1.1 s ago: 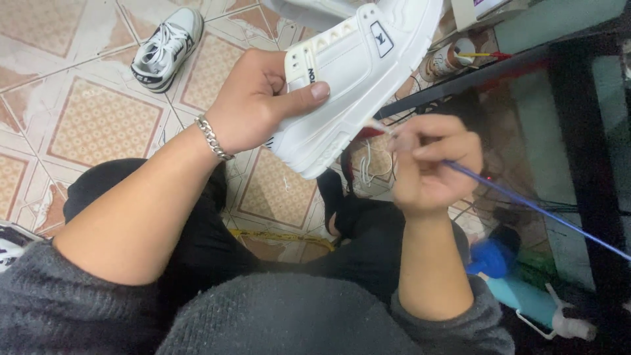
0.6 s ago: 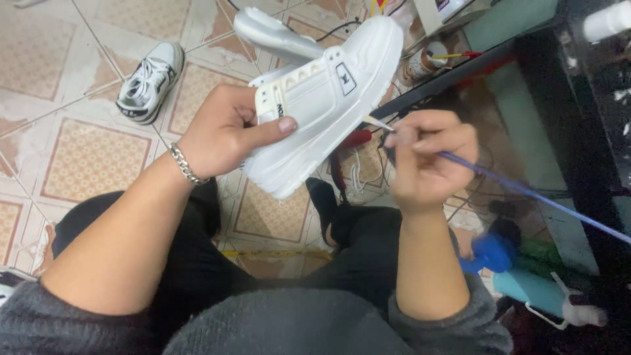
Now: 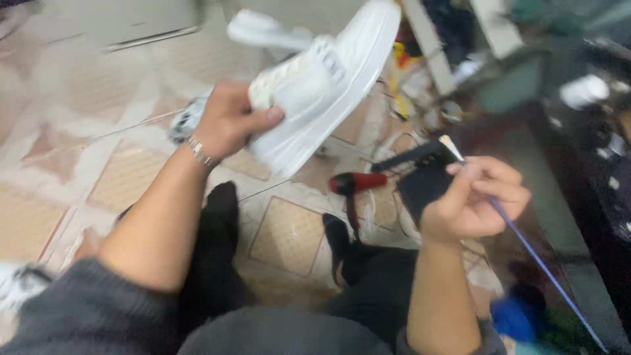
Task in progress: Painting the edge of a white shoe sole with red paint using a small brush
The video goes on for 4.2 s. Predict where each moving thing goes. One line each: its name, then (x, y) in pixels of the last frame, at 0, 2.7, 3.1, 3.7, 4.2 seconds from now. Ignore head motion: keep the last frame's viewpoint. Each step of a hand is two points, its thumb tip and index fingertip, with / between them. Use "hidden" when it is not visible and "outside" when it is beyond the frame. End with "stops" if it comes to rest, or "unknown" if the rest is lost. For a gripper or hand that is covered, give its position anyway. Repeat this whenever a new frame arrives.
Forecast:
white sneaker without laces: (320, 89) (121, 200) stops
white sneaker with laces: hidden outside (110, 293) (133, 111) (335, 103)
thin blue paintbrush: (518, 234) (531, 228) outside outside outside
left hand: (276, 117)/(273, 114) outside/(98, 347) unknown
right hand: (470, 169)/(486, 185) (480, 183)/(519, 183) (620, 218)/outside outside outside

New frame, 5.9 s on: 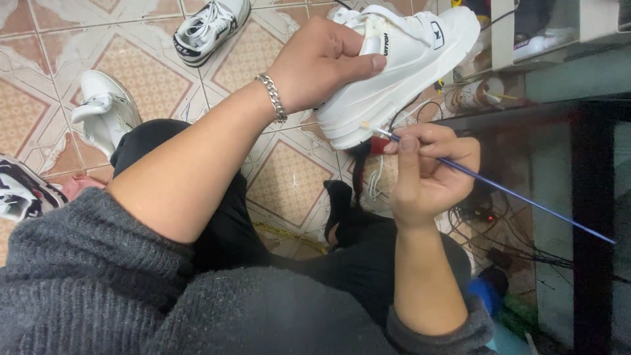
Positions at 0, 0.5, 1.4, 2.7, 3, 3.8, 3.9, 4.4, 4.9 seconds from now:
white sneaker with laces: (396, 73) (394, 76) (390, 77) (391, 86) (391, 87) (387, 92) stops
thin blue paintbrush: (488, 181) (486, 183) (474, 210) (499, 184) (502, 176) (494, 175) (497, 167) (494, 178) (498, 140)
left hand: (376, 64)/(355, 85) (376, 66)/(363, 82) (377, 70)/(357, 86) (376, 82)/(342, 97) (375, 83)/(345, 96) (375, 89)/(337, 98) stops
right hand: (405, 141)/(435, 150) (403, 137)/(429, 149) (381, 148)/(407, 162) (402, 132)/(428, 143) (411, 126)/(432, 136) (396, 129)/(418, 138) (403, 124)/(421, 133) (394, 130)/(414, 138) (411, 113)/(434, 121)

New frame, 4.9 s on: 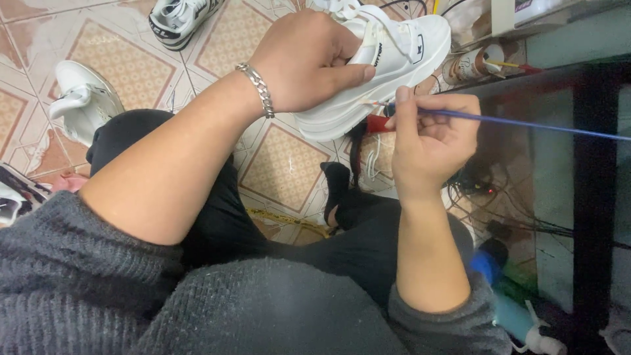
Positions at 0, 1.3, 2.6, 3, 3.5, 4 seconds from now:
white sneaker with laces: (379, 74) (381, 67) (326, 64) (326, 63) (364, 57) (367, 59)
thin blue paintbrush: (498, 120) (521, 153) outside outside outside (494, 136)
left hand: (365, 69)/(326, 83) (362, 56)/(341, 73) (311, 43)/(305, 52) (308, 45)/(305, 52) (342, 42)/(326, 69) (349, 40)/(328, 66)
right hand: (404, 95)/(430, 102) (413, 102)/(443, 116) outside outside outside (417, 111)/(441, 120)

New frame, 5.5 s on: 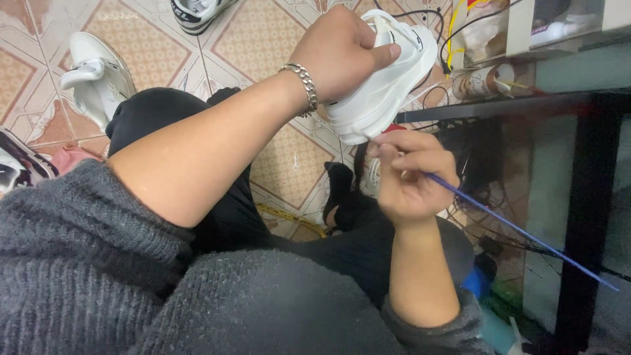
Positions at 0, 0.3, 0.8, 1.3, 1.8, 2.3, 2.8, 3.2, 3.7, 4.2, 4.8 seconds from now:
white sneaker with laces: (383, 79) (380, 77) (397, 70) (402, 76) (411, 77) (399, 84) (396, 86) (388, 93) stops
thin blue paintbrush: (487, 210) (486, 218) (514, 178) (514, 180) (531, 172) (507, 190) (512, 188) (504, 172) (517, 170) (512, 177) (513, 172)
left hand: (389, 51)/(364, 73) (388, 51)/(362, 71) (393, 48)/(369, 71) (395, 56)/(375, 74) (396, 59)/(377, 74) (395, 62)/(371, 82) (394, 65)/(367, 84) (387, 58)/(367, 83) (386, 59)/(365, 85) (387, 63)/(370, 85) (386, 63)/(363, 85)
right hand: (385, 144)/(410, 159) (386, 148)/(408, 163) (430, 128)/(451, 143) (432, 132)/(456, 147) (444, 122)/(467, 137) (408, 134)/(436, 147) (417, 131)/(443, 147) (421, 131)/(450, 144) (431, 125)/(458, 138) (423, 129)/(449, 144) (422, 130)/(446, 144)

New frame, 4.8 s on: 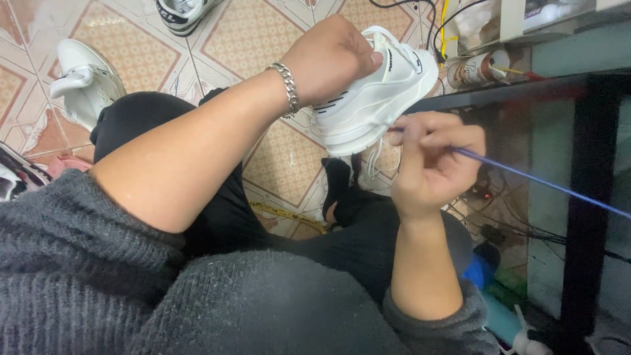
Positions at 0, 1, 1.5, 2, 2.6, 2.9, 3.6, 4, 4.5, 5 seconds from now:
white sneaker with laces: (376, 92) (375, 92) (372, 91) (368, 89) (364, 88) (363, 86) (375, 86) (358, 78) (365, 68) (363, 72)
thin blue paintbrush: (503, 167) (495, 192) (493, 202) (484, 208) (486, 203) (486, 201) (507, 173) outside outside outside
left hand: (373, 60)/(351, 83) (373, 61)/(360, 80) (372, 62)/(349, 87) (372, 59)/(350, 80) (370, 61)/(345, 82) (371, 61)/(348, 80) (374, 63)/(353, 79) (350, 69)/(325, 86) (345, 68)/(344, 73) (331, 49)/(323, 76)
right hand: (410, 128)/(435, 141) (396, 134)/(421, 151) (392, 136)/(416, 154) (381, 136)/(402, 153) (382, 133)/(403, 148) (384, 131)/(406, 144) (416, 120)/(440, 132) outside outside outside

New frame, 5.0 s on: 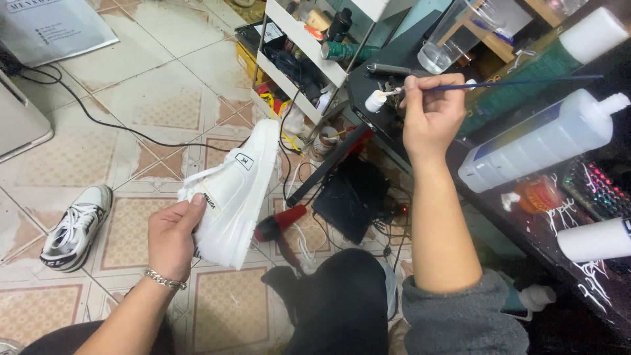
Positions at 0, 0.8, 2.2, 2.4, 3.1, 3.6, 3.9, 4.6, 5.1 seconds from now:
white sneaker with laces: (232, 195) (235, 178) (227, 186) (226, 186) (221, 186) (220, 186) (222, 186) (231, 195) (229, 195)
thin blue paintbrush: (491, 84) (371, 180) (315, 238) (316, 229) (311, 240) (310, 246) (315, 228) (321, 223) (325, 209)
left hand: (196, 199)/(204, 217) (200, 182)/(199, 216) (198, 183)/(197, 219) (197, 183)/(197, 218) (196, 183)/(198, 217) (196, 182)/(198, 217) (197, 183)/(199, 215) (205, 186)/(204, 218) (205, 185)/(202, 218)
right hand: (412, 77)/(422, 87) (331, 161)/(346, 168) (248, 230)/(267, 232) (254, 221)/(271, 224) (243, 231)/(262, 234) (239, 233)/(257, 234) (250, 222)/(269, 223) (248, 224)/(264, 222) (259, 207)/(273, 207)

